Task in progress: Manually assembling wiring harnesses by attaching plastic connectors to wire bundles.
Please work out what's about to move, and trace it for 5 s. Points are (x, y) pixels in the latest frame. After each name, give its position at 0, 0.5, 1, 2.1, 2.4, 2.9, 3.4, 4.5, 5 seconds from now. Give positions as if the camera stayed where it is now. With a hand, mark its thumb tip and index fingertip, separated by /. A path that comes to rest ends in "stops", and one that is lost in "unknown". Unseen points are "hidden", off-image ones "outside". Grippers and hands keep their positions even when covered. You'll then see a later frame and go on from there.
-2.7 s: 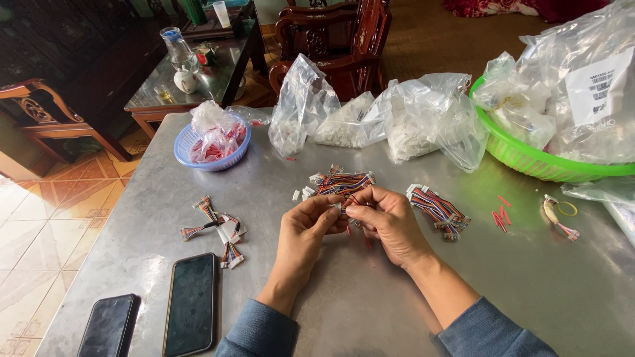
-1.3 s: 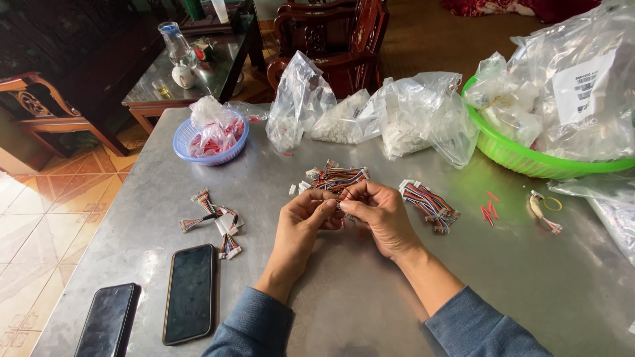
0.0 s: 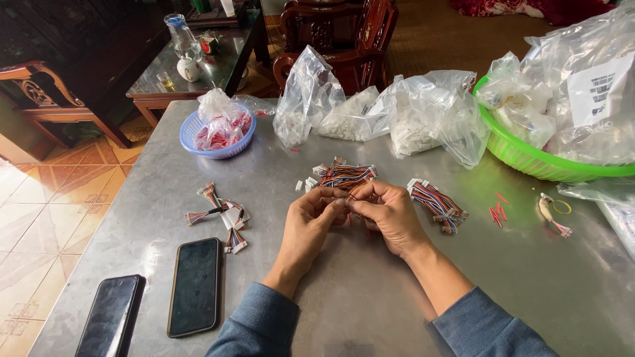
multicolored wire harness with white connector: (353, 196) (358, 194) (357, 195) (351, 195) (355, 197) (354, 197) (398, 187) (421, 198) (421, 198)
left hand: (343, 202)/(347, 193) (341, 198)/(347, 192) (341, 201)/(346, 190) (341, 198)/(345, 194) (341, 198)/(346, 191) (341, 200)/(347, 191) (322, 195)/(322, 185) (329, 195)/(351, 197) (325, 191)/(324, 191)
right hand: (349, 205)/(354, 204) (351, 198)/(357, 197) (353, 201)/(358, 201) (348, 200)/(352, 199) (354, 200)/(359, 200) (350, 200)/(355, 200) (385, 186)/(387, 182) (355, 194)/(357, 190) (361, 197)/(342, 196)

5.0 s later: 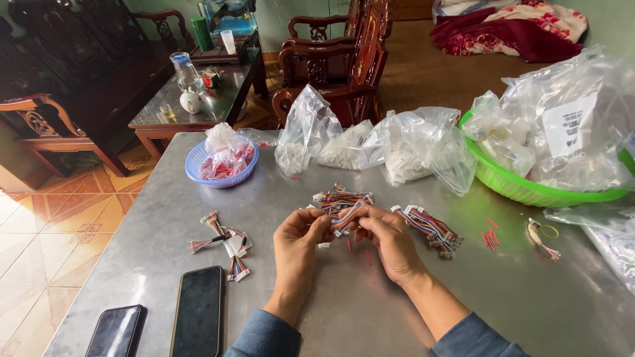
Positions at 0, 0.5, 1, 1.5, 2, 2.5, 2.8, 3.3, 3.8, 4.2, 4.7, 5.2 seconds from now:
multicolored wire bundle: (348, 216) (356, 214) (359, 213) (371, 213) (369, 211) (357, 218) stops
small white plastic connector: hidden hidden hidden hidden (314, 219) (340, 223) (337, 221) (341, 222) (336, 218) (336, 219) (338, 223) (342, 223)
left hand: (326, 218)/(325, 218) (349, 235)/(356, 237) (344, 226)/(353, 232) (324, 241)/(327, 235) (332, 243)/(333, 241) (338, 228)/(341, 220) (334, 223)/(336, 220) (341, 222)/(343, 221) (331, 218)/(335, 211) (334, 223)/(337, 207) (336, 226)/(337, 212) (338, 222)/(340, 217)
right hand: (361, 223)/(343, 223) (346, 222)/(343, 227) (350, 216)/(353, 227) (362, 206)/(362, 205) (360, 214)/(365, 218) (350, 220)/(350, 224) (347, 224)/(347, 228) (343, 224)/(347, 220) (346, 224)/(348, 223) (343, 224)/(347, 224) (343, 229)/(346, 228) (346, 225)/(349, 221)

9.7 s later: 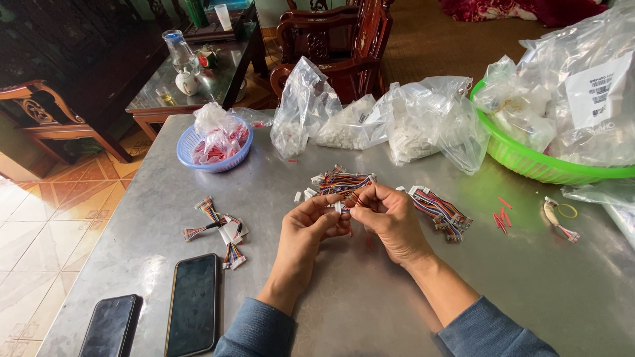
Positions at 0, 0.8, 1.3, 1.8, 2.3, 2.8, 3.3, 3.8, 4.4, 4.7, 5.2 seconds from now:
right hand: (350, 211)/(356, 209) (348, 211)/(355, 210) (349, 209)/(353, 210) (340, 211)/(347, 207) (348, 210)/(356, 208) (345, 212)/(352, 212) (338, 218)/(344, 215) (350, 210)/(356, 209) (347, 211)/(354, 211) (345, 214)/(351, 214) (343, 212)/(347, 212)

